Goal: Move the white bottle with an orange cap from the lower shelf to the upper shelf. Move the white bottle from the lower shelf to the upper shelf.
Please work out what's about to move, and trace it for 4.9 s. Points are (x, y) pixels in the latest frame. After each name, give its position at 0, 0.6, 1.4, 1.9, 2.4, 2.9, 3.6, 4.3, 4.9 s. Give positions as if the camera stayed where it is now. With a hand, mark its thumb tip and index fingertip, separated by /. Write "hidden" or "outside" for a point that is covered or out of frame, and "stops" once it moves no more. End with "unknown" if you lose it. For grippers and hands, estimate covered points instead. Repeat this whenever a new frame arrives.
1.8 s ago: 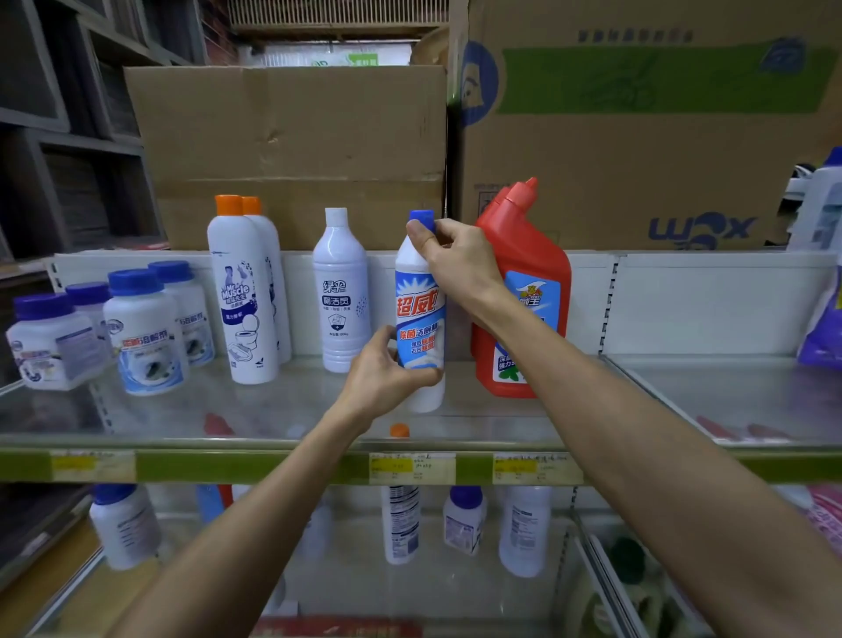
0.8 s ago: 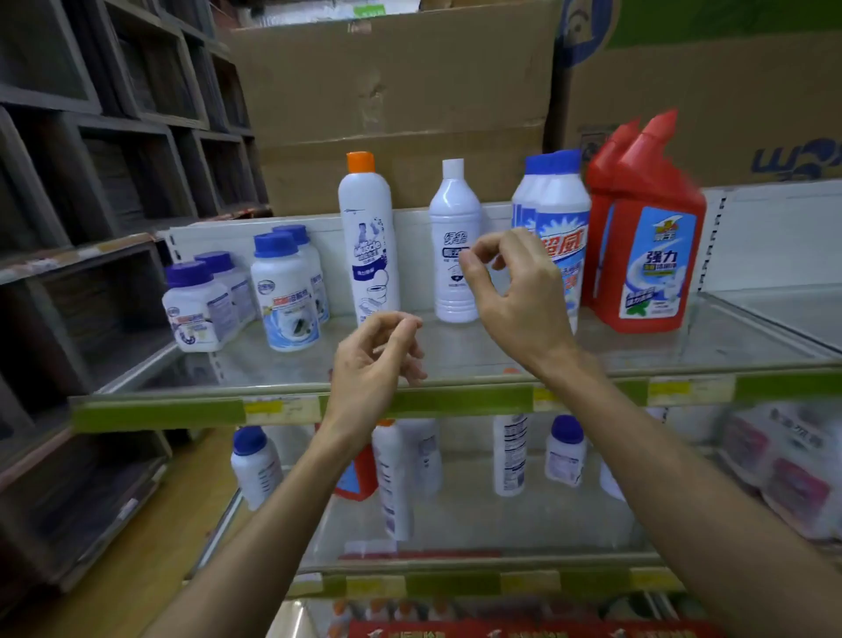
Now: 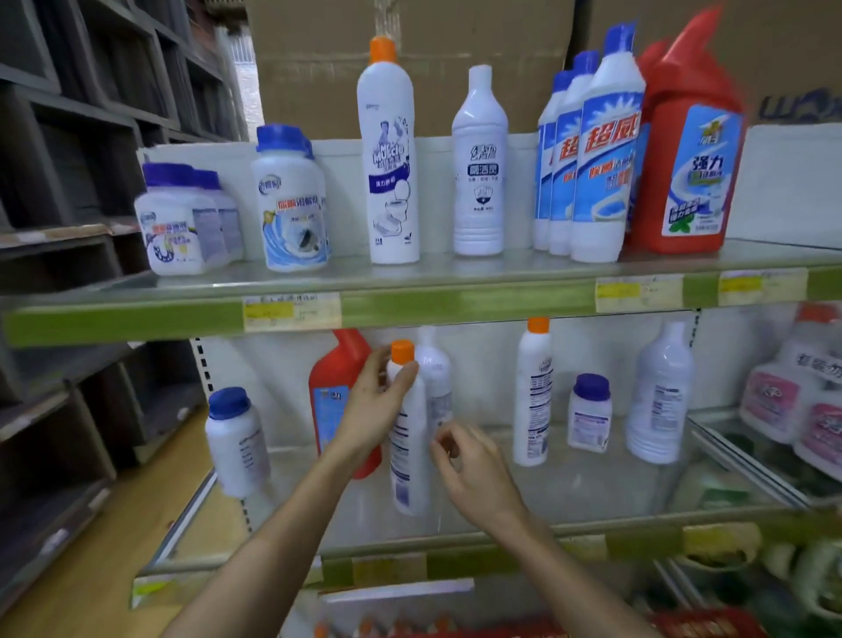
white bottle with orange cap: (408, 431) (411, 454) (322, 49) (282, 68) (339, 106) (392, 132) (389, 163) (389, 146) (389, 146)
left hand: (414, 367)/(407, 352) (443, 436)/(422, 411) outside outside outside (300, 113)/(320, 133) (324, 188)/(340, 203) (309, 295)/(324, 318) (367, 426)/(377, 426)
right hand: (429, 442)/(437, 450) (392, 514)/(400, 470) (348, 146)/(351, 162) (256, 106)/(276, 154) (328, 176)/(329, 154) (380, 176)/(389, 157) (383, 199)/(394, 184) (387, 225)/(396, 238) (417, 427)/(429, 425)

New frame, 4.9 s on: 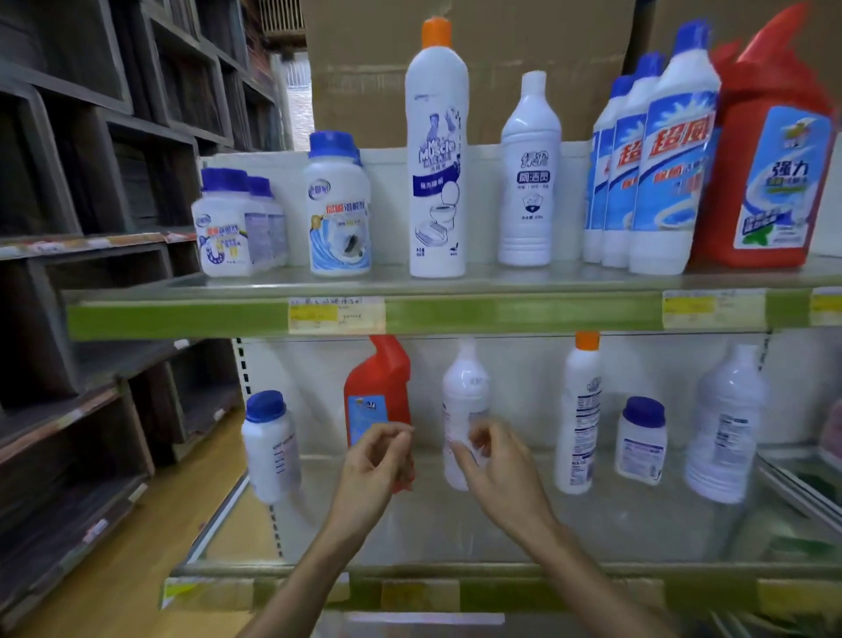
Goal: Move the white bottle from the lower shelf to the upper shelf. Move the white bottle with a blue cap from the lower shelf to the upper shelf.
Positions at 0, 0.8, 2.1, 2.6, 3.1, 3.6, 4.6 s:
white ribbed bottle with white cap: (466, 410) (452, 460) (371, 150) (415, 130) (480, 157) (562, 134) (542, 165)
left hand: (403, 439)/(413, 440) (457, 419)/(451, 395) outside/(344, 13) outside outside (457, 80)/(480, 115) (477, 287)/(485, 309)
right hand: (454, 443)/(467, 442) (444, 505)/(462, 441) (423, 120)/(360, 194) (451, 24)/(355, 152) (457, 230)/(470, 184) (529, 164)/(571, 154) (521, 189)/(578, 163)

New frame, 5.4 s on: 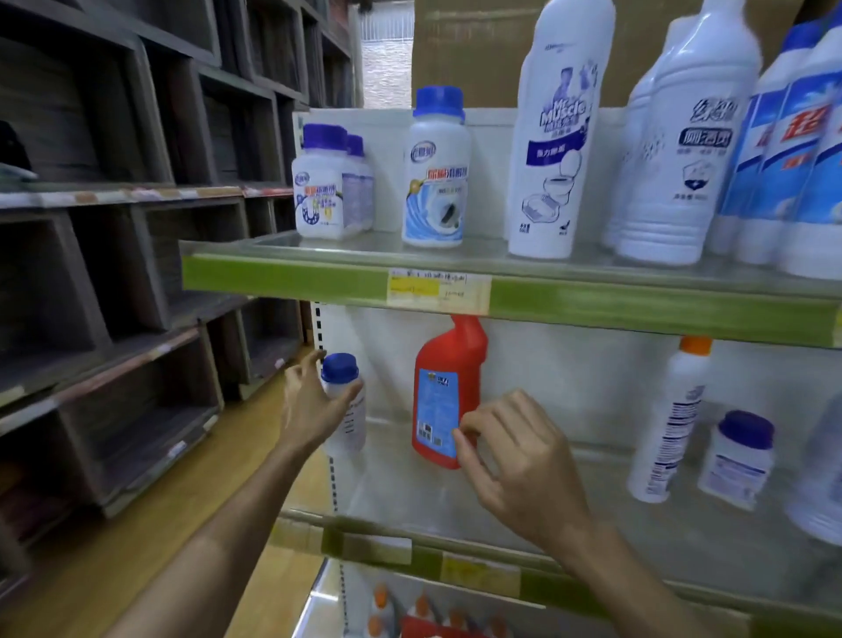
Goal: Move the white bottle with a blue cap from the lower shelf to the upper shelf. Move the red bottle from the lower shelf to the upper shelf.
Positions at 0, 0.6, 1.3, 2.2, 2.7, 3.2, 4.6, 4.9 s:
short wide white bottle with blue cap: (343, 405) (375, 418) (391, 166) outside outside (425, 77) (433, 154) (433, 154)
left hand: (360, 383)/(327, 359) (372, 378)/(363, 363) (308, 24)/(377, 130) outside outside outside (394, 388)/(403, 399) (443, 380)/(439, 369)
right hand: (461, 424)/(474, 434) (418, 475)/(435, 443) (389, 304)/(426, 238) outside/(399, 121) (426, 70)/(377, 175) (396, 180)/(422, 160) (488, 227)/(502, 228) (497, 416)/(496, 417)

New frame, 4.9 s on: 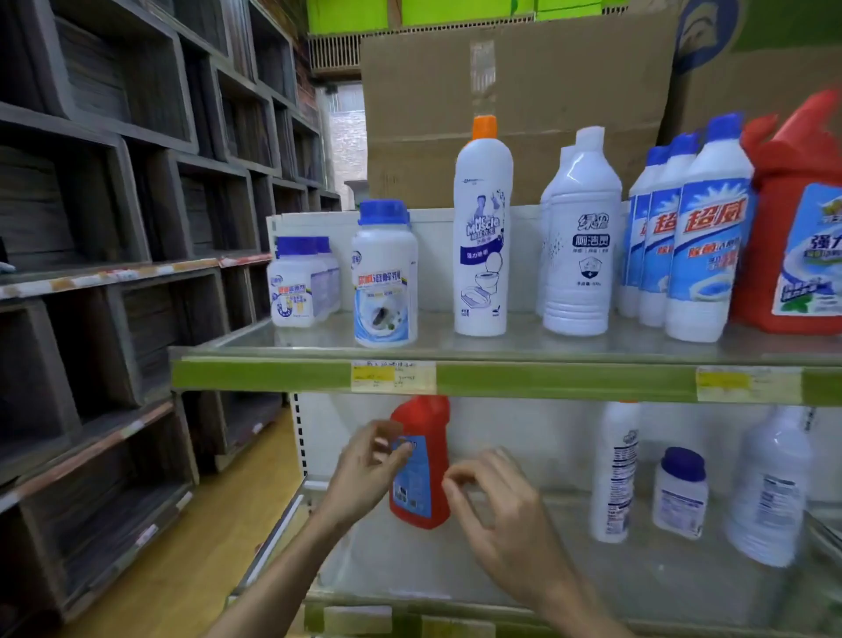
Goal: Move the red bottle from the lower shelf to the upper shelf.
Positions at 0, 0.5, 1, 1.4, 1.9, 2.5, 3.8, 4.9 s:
red angled-neck bottle: (420, 460) (428, 459) (428, 510) (406, 500) (318, 291) (582, 267) outside outside
left hand: (408, 447)/(404, 436) (457, 429)/(423, 398) (455, 521)/(431, 468) (436, 499)/(400, 432) (236, 132)/(261, 123) (506, 49)/(549, 73) outside outside/(835, 200)
right hand: (448, 481)/(449, 481) (465, 531)/(464, 522) (439, 572)/(471, 489) (414, 614)/(446, 481) (345, 293)/(343, 323) (651, 262)/(588, 286) outside outside

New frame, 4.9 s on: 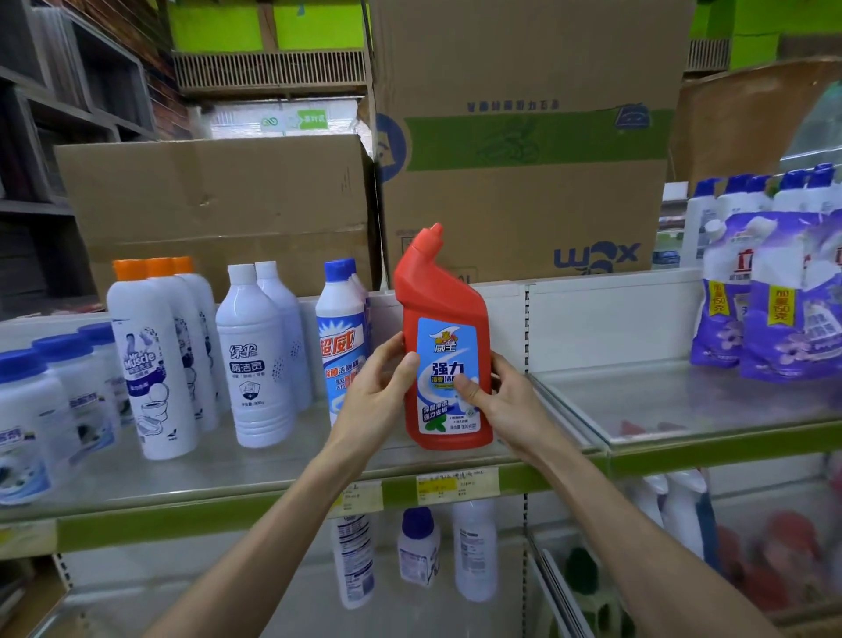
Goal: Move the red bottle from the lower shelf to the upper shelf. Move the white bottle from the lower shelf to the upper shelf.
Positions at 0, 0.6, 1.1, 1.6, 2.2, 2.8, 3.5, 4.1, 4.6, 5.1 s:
white ribbed bottle with white cap: (475, 546) (475, 546) (475, 546) (468, 565) (391, 589) (319, 528) (183, 539) (236, 506) (226, 364) (247, 371)
left hand: (417, 356)/(410, 334) (383, 503)/(401, 504) (430, 629)/(439, 627) outside/(435, 586) outside/(385, 615) outside/(347, 570) (106, 560)/(220, 607) outside/(224, 549) (224, 455)/(228, 410) (242, 454)/(241, 412)
right hand: (453, 376)/(461, 356) (468, 546)/(475, 550) (466, 531)/(497, 492) (446, 578)/(477, 524) outside/(400, 550) (266, 399)/(303, 385) (128, 370)/(142, 378) (194, 372)/(205, 376) (167, 250)/(178, 283) (202, 278)/(216, 309)

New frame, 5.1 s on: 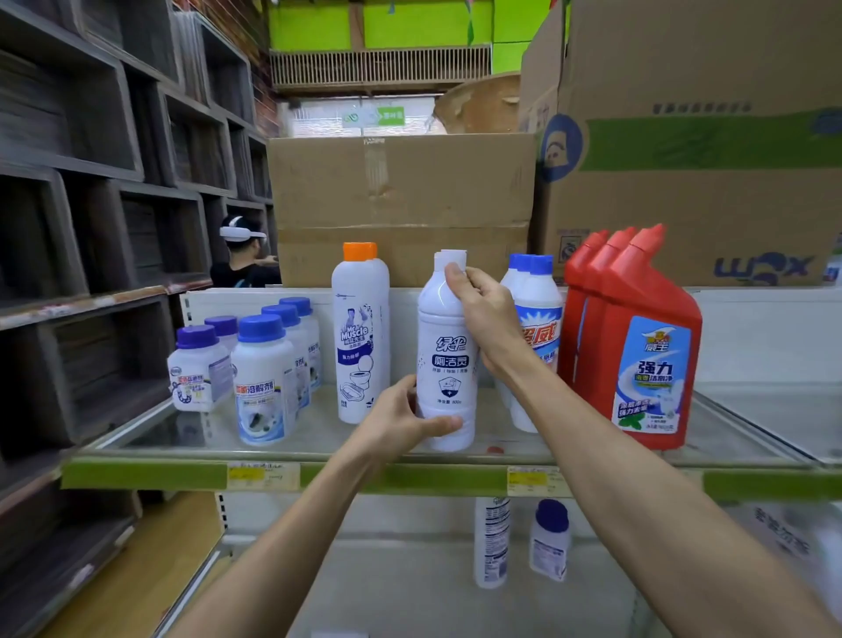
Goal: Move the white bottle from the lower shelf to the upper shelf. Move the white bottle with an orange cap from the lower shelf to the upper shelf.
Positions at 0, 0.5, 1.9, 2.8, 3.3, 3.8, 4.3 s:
white ribbed bottle with white cap: (449, 353) (450, 357) (449, 335) stops
white bottle with orange cap: (492, 537) (492, 537) (492, 537) (473, 572) (465, 562) (447, 433) (369, 396)
left hand: (459, 428)/(443, 390) (464, 432)/(450, 396) (476, 501)/(465, 478) (503, 608)/(488, 549) (498, 492)/(481, 463) (433, 312)/(433, 328) (359, 253)/(376, 285)
right hand: (445, 265)/(443, 294) (447, 272)/(440, 297) (494, 582)/(502, 575) (448, 589)/(464, 552) (433, 614)/(433, 565) (444, 493)/(434, 469) (359, 434)/(354, 410)

